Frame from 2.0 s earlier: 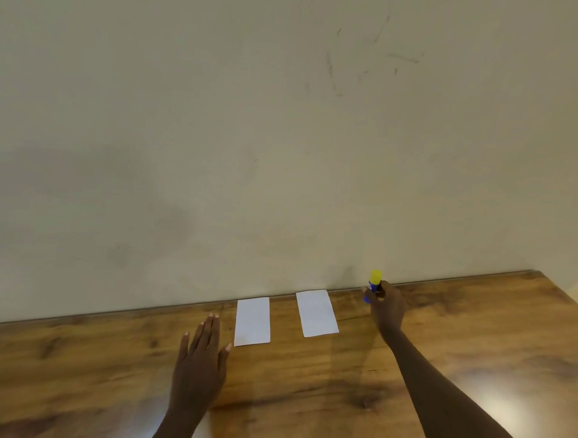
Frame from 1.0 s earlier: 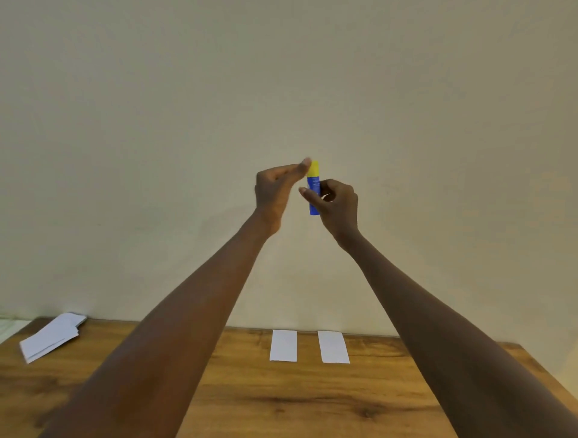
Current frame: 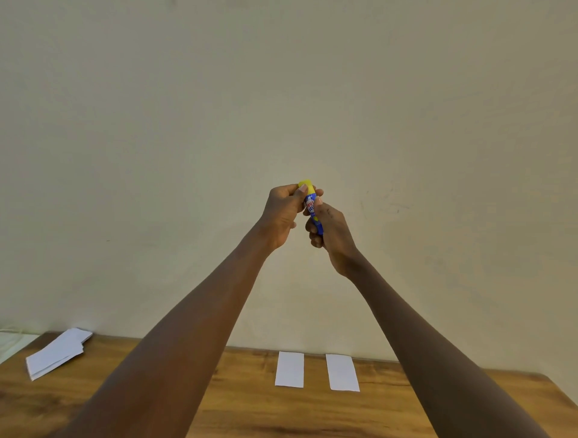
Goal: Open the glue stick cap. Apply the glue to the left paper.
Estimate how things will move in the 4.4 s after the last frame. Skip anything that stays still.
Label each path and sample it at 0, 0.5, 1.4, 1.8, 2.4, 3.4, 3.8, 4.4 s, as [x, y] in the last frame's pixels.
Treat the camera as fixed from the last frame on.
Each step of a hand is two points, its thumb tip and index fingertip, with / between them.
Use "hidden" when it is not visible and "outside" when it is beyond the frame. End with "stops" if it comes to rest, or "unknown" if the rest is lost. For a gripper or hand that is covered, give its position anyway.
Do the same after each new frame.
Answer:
blue glue stick: [314, 212] [320, 218] [316, 210] [309, 205] [314, 204] [306, 204] [313, 200] [307, 200]
yellow glue stick cap: [306, 186] [279, 170] hidden hidden hidden hidden hidden hidden
left hand: [307, 184]/[319, 192] [286, 170]/[292, 175] [308, 189]/[318, 198] [300, 184]/[309, 191] [301, 183]/[318, 193] [291, 184]/[307, 191] [300, 183]/[316, 189] [295, 182]/[310, 191]
right hand: [314, 199]/[303, 217] [319, 216]/[316, 230] [304, 213]/[304, 215] [312, 221]/[311, 224] [323, 206]/[303, 215] [315, 211]/[303, 222] [318, 214]/[302, 219] [312, 213]/[307, 216]

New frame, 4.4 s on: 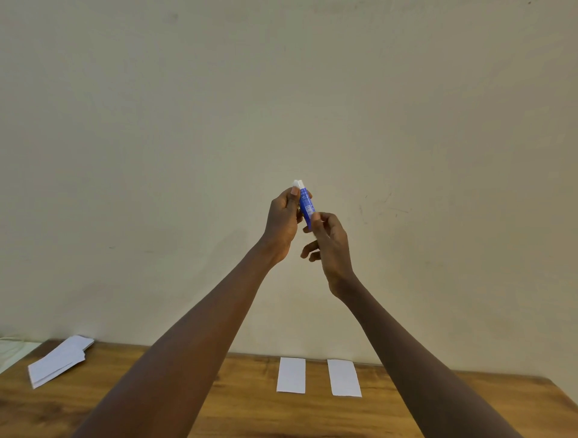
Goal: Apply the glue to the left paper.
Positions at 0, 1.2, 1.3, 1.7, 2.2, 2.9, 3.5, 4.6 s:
right hand: [311, 218]/[306, 221] [318, 214]/[305, 226] [308, 216]/[307, 222] [307, 219]/[309, 220] [309, 219]/[314, 223] [308, 216]/[308, 216] [306, 221]/[322, 214] [319, 219]/[327, 209]

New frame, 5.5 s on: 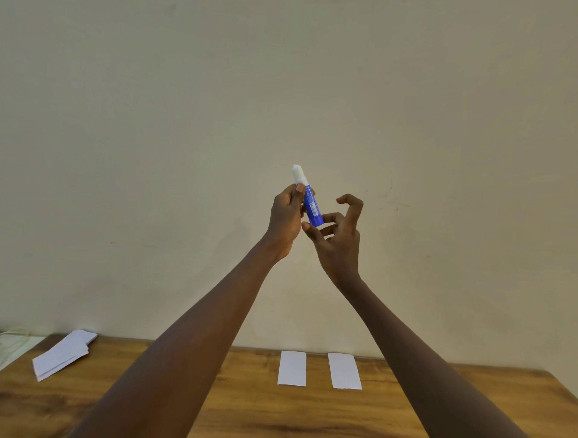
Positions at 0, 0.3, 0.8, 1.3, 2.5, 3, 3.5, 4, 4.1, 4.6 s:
blue glue stick: [310, 200] [310, 199] [310, 205] [320, 244] [294, 356] [316, 406] [313, 401] [307, 384] [306, 386] [306, 394]
yellow glue stick cap: hidden hidden hidden [302, 243] hidden hidden hidden [266, 413] [266, 412] [272, 412]
white paper slip: [293, 368] [293, 368] [293, 368] [293, 368] [290, 354] [305, 401] [301, 385] [289, 370] stops
left hand: [298, 186]/[311, 189] [298, 186]/[309, 189] [298, 193]/[311, 197] [314, 235]/[321, 241] [273, 364]/[275, 369] [293, 421]/[281, 408] [295, 428]/[263, 405] [295, 428]/[275, 401] [294, 428]/[281, 407] [293, 428]/[287, 416]
right hand: [309, 219]/[333, 205] [320, 215]/[329, 204] [316, 221]/[324, 210] [311, 255]/[324, 240] [283, 374]/[294, 362] outside/[313, 406] [307, 403]/[308, 396] [304, 386]/[303, 381] [301, 388]/[302, 383] [299, 397]/[300, 391]

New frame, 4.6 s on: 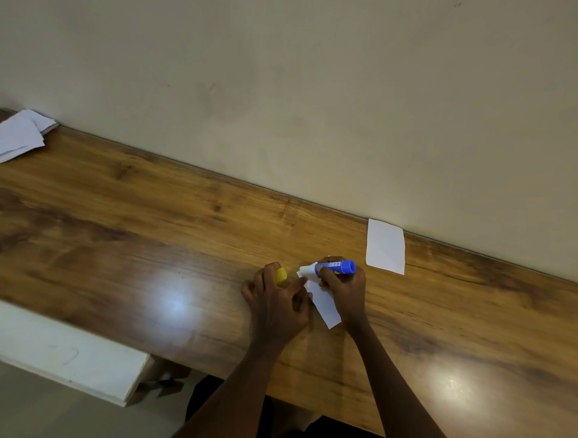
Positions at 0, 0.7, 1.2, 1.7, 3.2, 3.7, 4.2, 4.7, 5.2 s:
blue glue stick: [330, 268] [331, 266] [351, 258] [359, 263] [322, 261] [334, 261] [359, 254] [375, 262] [340, 269]
white paper slip: [325, 297] [325, 297] [325, 297] [325, 297] [325, 297] [325, 297] [325, 297] [325, 297] [328, 269]
right hand: [320, 268]/[323, 264] [320, 267]/[323, 262] [338, 256]/[342, 256] [341, 268]/[350, 255] [310, 261]/[314, 258] [319, 260]/[323, 259] [346, 252]/[351, 250] [358, 259]/[368, 249] [324, 283]/[328, 257]

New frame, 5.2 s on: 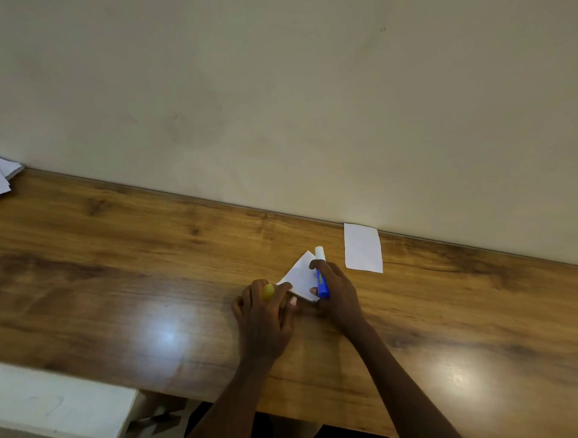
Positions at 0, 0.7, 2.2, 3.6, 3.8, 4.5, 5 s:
blue glue stick: [322, 275] [325, 270] [316, 298] [296, 265] [298, 266] [336, 250] [318, 280]
white paper slip: [304, 277] [309, 296] [301, 286] [304, 280] stops
left hand: [289, 299]/[282, 289] [293, 312]/[286, 294] [292, 310]/[285, 295] [287, 308]/[281, 302] [288, 308]/[282, 303] [288, 308]/[283, 298] [287, 307]/[281, 298]
right hand: [308, 291]/[309, 265] [308, 267]/[307, 257] [304, 311]/[306, 285] [285, 263]/[283, 269] [287, 267]/[285, 268] [325, 248]/[325, 250] [304, 280]/[311, 261]

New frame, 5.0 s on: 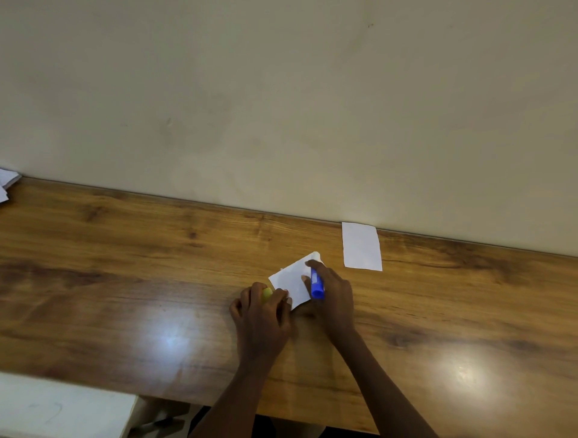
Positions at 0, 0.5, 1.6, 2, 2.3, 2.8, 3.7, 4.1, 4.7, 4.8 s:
blue glue stick: [317, 280] [323, 279] [312, 286] [336, 262] [313, 272] [305, 273] [312, 302] [313, 296] [416, 292] [463, 298]
yellow glue stick cap: [267, 293] [267, 292] [268, 293] [269, 293] [269, 293] [271, 293] [268, 293] [255, 291] [346, 285] [398, 297]
white paper slip: [298, 281] [299, 281] [322, 311] [312, 305] [312, 305] [312, 305] [307, 293] [306, 298] [315, 304] [315, 304]
left hand: [286, 308]/[280, 299] [290, 314]/[282, 300] [290, 313]/[283, 294] [291, 312]/[286, 296] [290, 312]/[287, 298] [291, 313]/[286, 298] [291, 316]/[285, 295] [276, 296]/[271, 277] [360, 284]/[353, 256] [405, 295]/[400, 263]
right hand: [302, 280]/[309, 261] [300, 287]/[317, 261] [318, 302]/[299, 271] [318, 258]/[320, 254] [303, 268]/[298, 271] [295, 275]/[295, 273] [300, 310]/[300, 281] [302, 305]/[306, 277] [408, 298]/[446, 273] [444, 305]/[498, 281]

